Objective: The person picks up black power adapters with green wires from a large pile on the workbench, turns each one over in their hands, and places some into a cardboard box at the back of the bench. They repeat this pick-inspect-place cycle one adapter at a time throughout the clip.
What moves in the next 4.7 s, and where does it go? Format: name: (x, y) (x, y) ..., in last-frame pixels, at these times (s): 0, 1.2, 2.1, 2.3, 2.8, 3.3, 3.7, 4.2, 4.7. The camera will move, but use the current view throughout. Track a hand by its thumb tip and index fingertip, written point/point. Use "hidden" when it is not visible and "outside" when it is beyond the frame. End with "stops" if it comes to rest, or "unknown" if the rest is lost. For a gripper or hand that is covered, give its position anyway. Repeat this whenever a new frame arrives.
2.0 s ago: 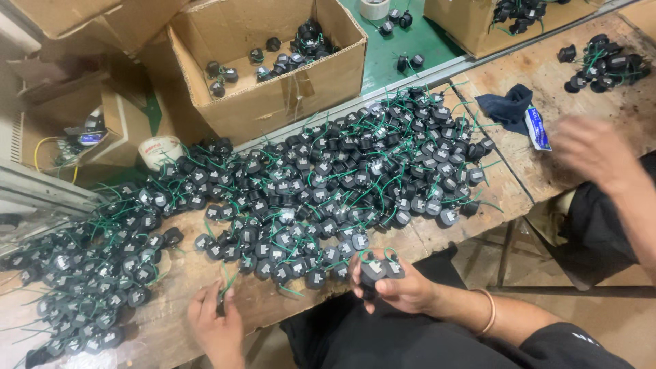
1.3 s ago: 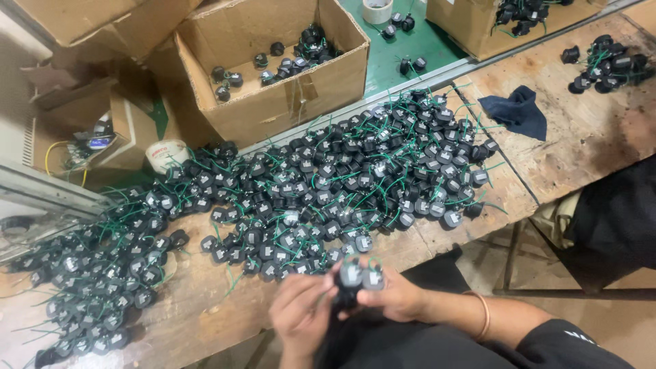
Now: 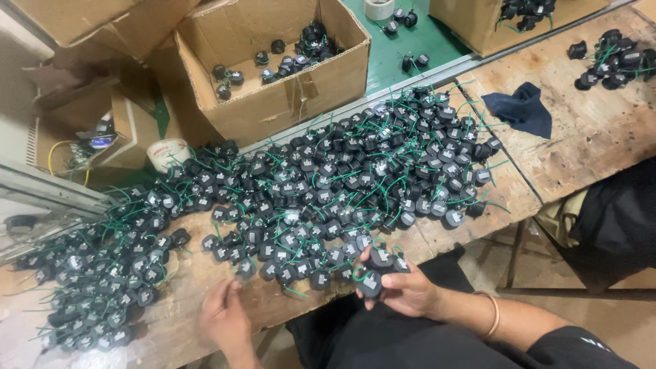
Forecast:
bunch of black adapters with green wires: (387, 260) (387, 255) (309, 30) (304, 47) hidden hidden hidden hidden hidden
black adapter with green wire: (369, 284) (359, 251) hidden hidden hidden hidden hidden hidden hidden
black adapter with green wire: (245, 269) (361, 274) hidden hidden hidden hidden hidden hidden hidden
black adapter with green wire: (270, 271) (270, 271) (270, 271) (233, 272) (230, 288) (337, 311) (350, 313) (345, 317) (355, 309)
left hand: (235, 283)/(231, 277) (345, 287)/(344, 279) (233, 283)/(232, 257) (252, 285)/(254, 260) (257, 277)/(247, 269) (358, 307)/(344, 295) (358, 296)/(352, 284) (358, 298)/(338, 299) (240, 261)/(221, 246)
right hand: (387, 280)/(364, 256) (375, 284)/(374, 243) (284, 55)/(281, 20) (287, 67)/(284, 42) (349, 201)/(339, 189) (379, 311)/(355, 269) (370, 319)/(354, 292) (364, 319)/(352, 297) (370, 314)/(357, 295)

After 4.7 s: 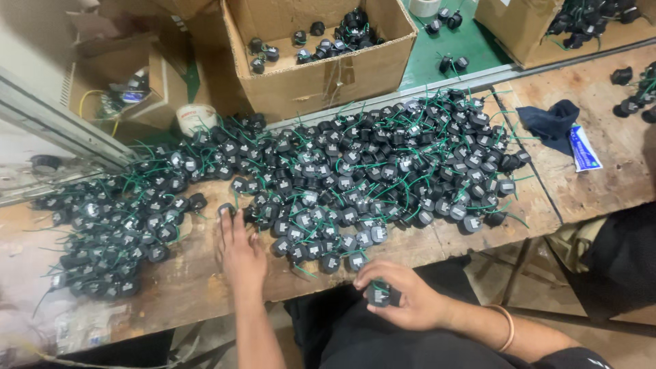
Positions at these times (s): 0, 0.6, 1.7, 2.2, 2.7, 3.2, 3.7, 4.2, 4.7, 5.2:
black adapter with green wire: (227, 212) (243, 265) (362, 290) (369, 280) (369, 284) (374, 283) (394, 275) (387, 287) (392, 284) hidden
black adapter with green wire: (232, 226) (232, 226) (232, 226) (232, 226) (232, 226) (232, 226) (232, 226) (226, 222) (234, 237) (374, 302)
left hand: (249, 237)/(234, 218) (255, 252)/(248, 248) (361, 286)/(354, 278) (367, 267)/(361, 262) (362, 287)/(361, 276) (376, 272)/(362, 276) (301, 255)/(292, 250) (266, 235)/(245, 219) (223, 244)/(222, 237) (357, 279)/(362, 274)
right hand: (374, 307)/(365, 286) (376, 297)/(363, 281) (375, 312)/(360, 261) (381, 294)/(372, 262) (378, 304)/(373, 275) (374, 296)/(372, 270) (378, 292)/(382, 271) (376, 297)/(364, 291) (380, 294)/(372, 290) (370, 323)/(356, 278)

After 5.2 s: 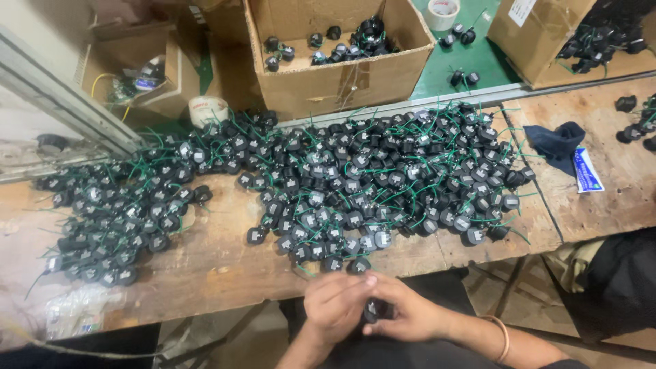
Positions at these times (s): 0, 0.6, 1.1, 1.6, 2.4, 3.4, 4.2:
black adapter with green wire: (374, 309) (379, 296) (406, 302) (399, 296) (397, 307) hidden hidden
black adapter with green wire: (255, 236) (255, 236) (255, 234) (342, 297) (369, 305) hidden hidden
black adapter with green wire: hidden hidden hidden (269, 223) (269, 223) (264, 228) (339, 263)
left hand: (360, 284)/(366, 279) (379, 286)/(360, 286) (263, 247)/(257, 227) (326, 281)/(325, 280) (361, 296)/(342, 288) (271, 226)/(256, 214) (330, 259)/(330, 255)
right hand: (368, 329)/(357, 284) (371, 306)/(372, 282) (379, 322)/(384, 305) (378, 317)/(363, 277) (372, 323)/(365, 292) (351, 151)/(315, 126) (380, 307)/(372, 250)

